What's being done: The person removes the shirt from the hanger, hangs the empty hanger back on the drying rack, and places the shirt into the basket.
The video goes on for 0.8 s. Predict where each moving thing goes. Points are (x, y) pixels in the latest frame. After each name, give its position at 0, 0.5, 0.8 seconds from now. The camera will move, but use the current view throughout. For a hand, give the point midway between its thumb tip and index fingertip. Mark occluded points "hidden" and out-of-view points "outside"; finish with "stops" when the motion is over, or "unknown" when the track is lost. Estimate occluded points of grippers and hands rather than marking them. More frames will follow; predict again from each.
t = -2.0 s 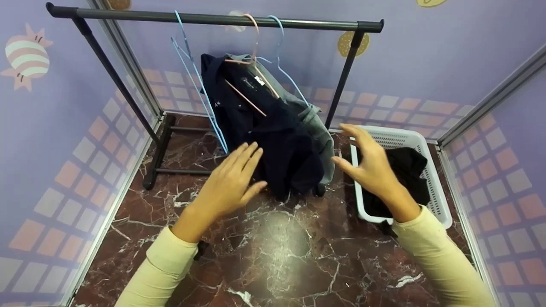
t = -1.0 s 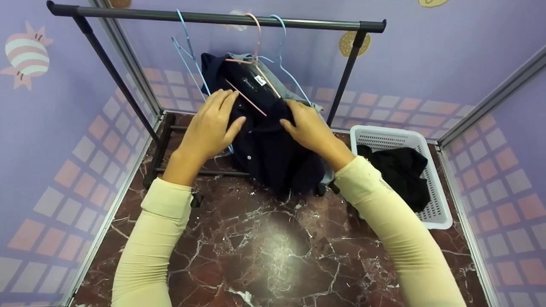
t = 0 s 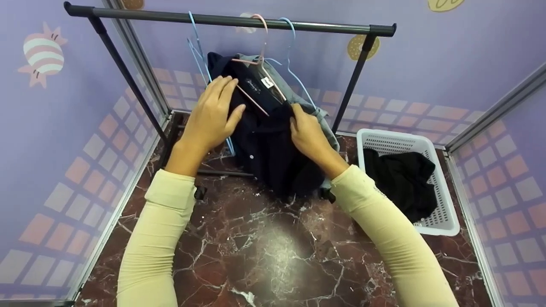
left hand: (237, 89) (232, 77) (225, 73)

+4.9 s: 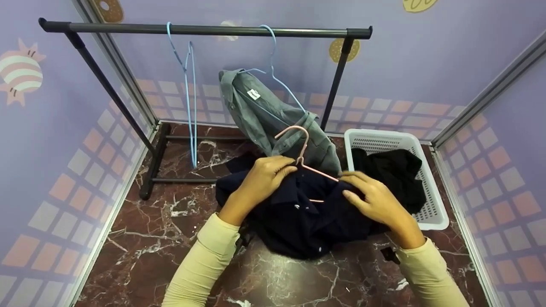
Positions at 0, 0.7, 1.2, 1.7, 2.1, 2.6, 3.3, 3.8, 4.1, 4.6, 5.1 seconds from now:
navy blue shirt: (299, 213) (294, 210) (285, 207) (278, 210) (280, 211) (282, 213) (278, 214) (275, 214) stops
pink hanger: (299, 175) (286, 168) (276, 159) (280, 163) (286, 165) (290, 163) (329, 161) (357, 165) (375, 161) (358, 162) (344, 164)
left hand: (294, 162) (280, 153) (268, 144) (273, 148) (281, 150) (285, 150) (274, 154) (269, 158) (271, 170) (283, 192) (288, 204)
right hand: (337, 182) (346, 178) (342, 183) (326, 195) (336, 182) (326, 185) (362, 182) (391, 190) (401, 192) (381, 193) (371, 194)

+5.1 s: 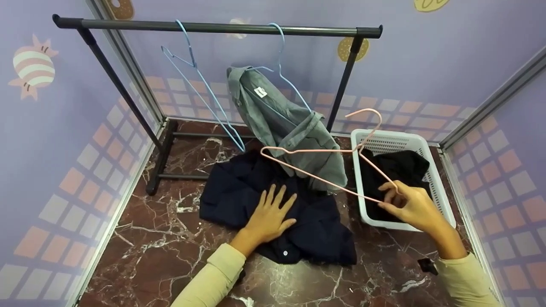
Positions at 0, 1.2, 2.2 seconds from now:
pink hanger: (350, 164) (343, 156) (318, 142)
left hand: (293, 203) (223, 88) (204, 24)
right hand: (377, 195) (374, 190) (359, 174)

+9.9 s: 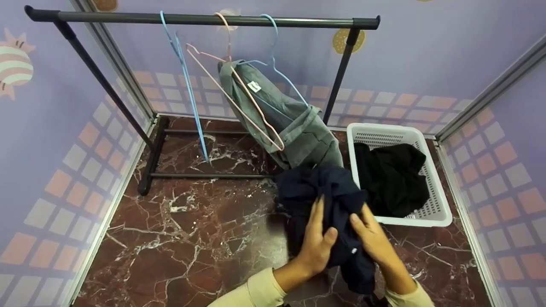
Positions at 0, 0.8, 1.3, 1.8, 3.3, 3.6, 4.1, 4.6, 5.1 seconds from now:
navy blue shirt: (333, 215) (420, 174) (424, 157) (399, 175) (401, 175) (402, 176) (396, 173) (388, 171) (389, 171)
left hand: (327, 204) (422, 164) (418, 135) (384, 153) (276, 193) (269, 188) (260, 185) stops
right hand: (349, 198) (445, 163) (449, 134) (411, 149) (356, 169) (363, 166) (410, 185) (400, 172) (393, 176)

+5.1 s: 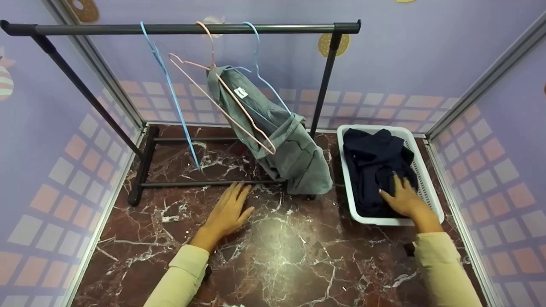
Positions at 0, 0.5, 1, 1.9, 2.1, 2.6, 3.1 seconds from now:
left hand: (248, 192) (247, 193) (246, 193) (249, 190) (250, 188) (249, 183) (245, 176)
right hand: (384, 177) (352, 150) (347, 160) (345, 155) (349, 147) (343, 137) (325, 127)

